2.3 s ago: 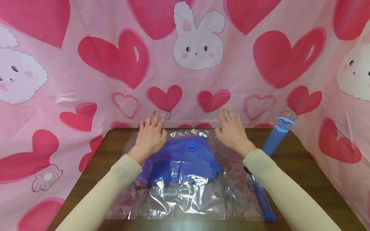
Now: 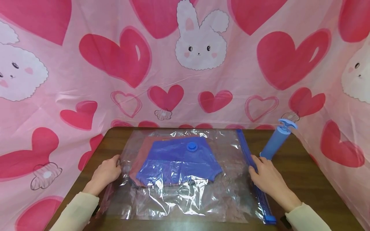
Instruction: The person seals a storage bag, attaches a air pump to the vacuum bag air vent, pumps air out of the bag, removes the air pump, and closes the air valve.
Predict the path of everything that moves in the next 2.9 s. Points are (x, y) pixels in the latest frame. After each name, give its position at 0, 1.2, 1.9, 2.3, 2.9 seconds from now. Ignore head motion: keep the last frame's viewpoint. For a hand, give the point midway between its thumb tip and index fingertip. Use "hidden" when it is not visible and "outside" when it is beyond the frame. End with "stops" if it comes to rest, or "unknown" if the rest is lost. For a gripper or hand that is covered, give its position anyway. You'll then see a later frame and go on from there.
right hand: (252, 163) (262, 181) (261, 182) stops

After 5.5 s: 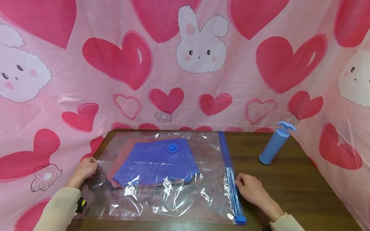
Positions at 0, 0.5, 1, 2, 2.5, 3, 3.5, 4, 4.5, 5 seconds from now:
small blue zipper slider clip: (241, 219) (237, 219) (236, 220) (237, 220) (238, 216) (237, 211) (232, 199) (227, 188) (225, 182) (226, 175)
right hand: (237, 185) (234, 183) (233, 185) (235, 196) (233, 193) (233, 187) (229, 177) (227, 174) (227, 174) (223, 176)

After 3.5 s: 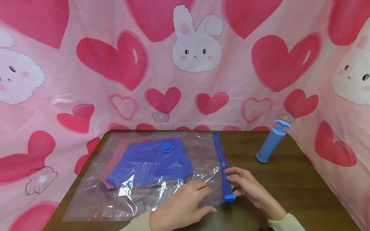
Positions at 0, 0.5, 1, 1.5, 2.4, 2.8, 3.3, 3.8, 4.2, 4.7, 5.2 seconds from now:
small blue zipper slider clip: (230, 198) (224, 187) (222, 181) (223, 174) stops
left hand: (216, 204) (219, 198) (219, 185) (220, 177) (219, 174) (219, 176) (221, 174) (220, 176) (219, 174) (222, 173) (224, 172)

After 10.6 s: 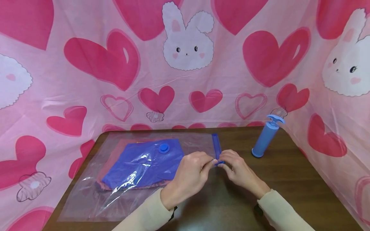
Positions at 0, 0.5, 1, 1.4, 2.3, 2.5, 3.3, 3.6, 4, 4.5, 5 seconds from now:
small blue zipper slider clip: (221, 162) (221, 159) (220, 158) (220, 158) (220, 159) (220, 158) (218, 157) (217, 155) (218, 153) stops
left hand: (217, 164) (215, 162) (215, 161) (214, 159) (214, 161) (214, 161) (212, 160) (211, 159) stops
right hand: (218, 165) (217, 162) (217, 162) (217, 162) (217, 163) (217, 163) (216, 160) (216, 159) (216, 157) stops

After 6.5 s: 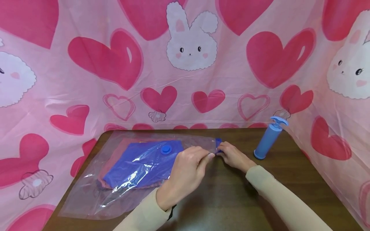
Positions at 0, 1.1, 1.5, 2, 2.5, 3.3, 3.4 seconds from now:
right hand: (218, 154) (219, 150) (219, 149) (220, 147) stops

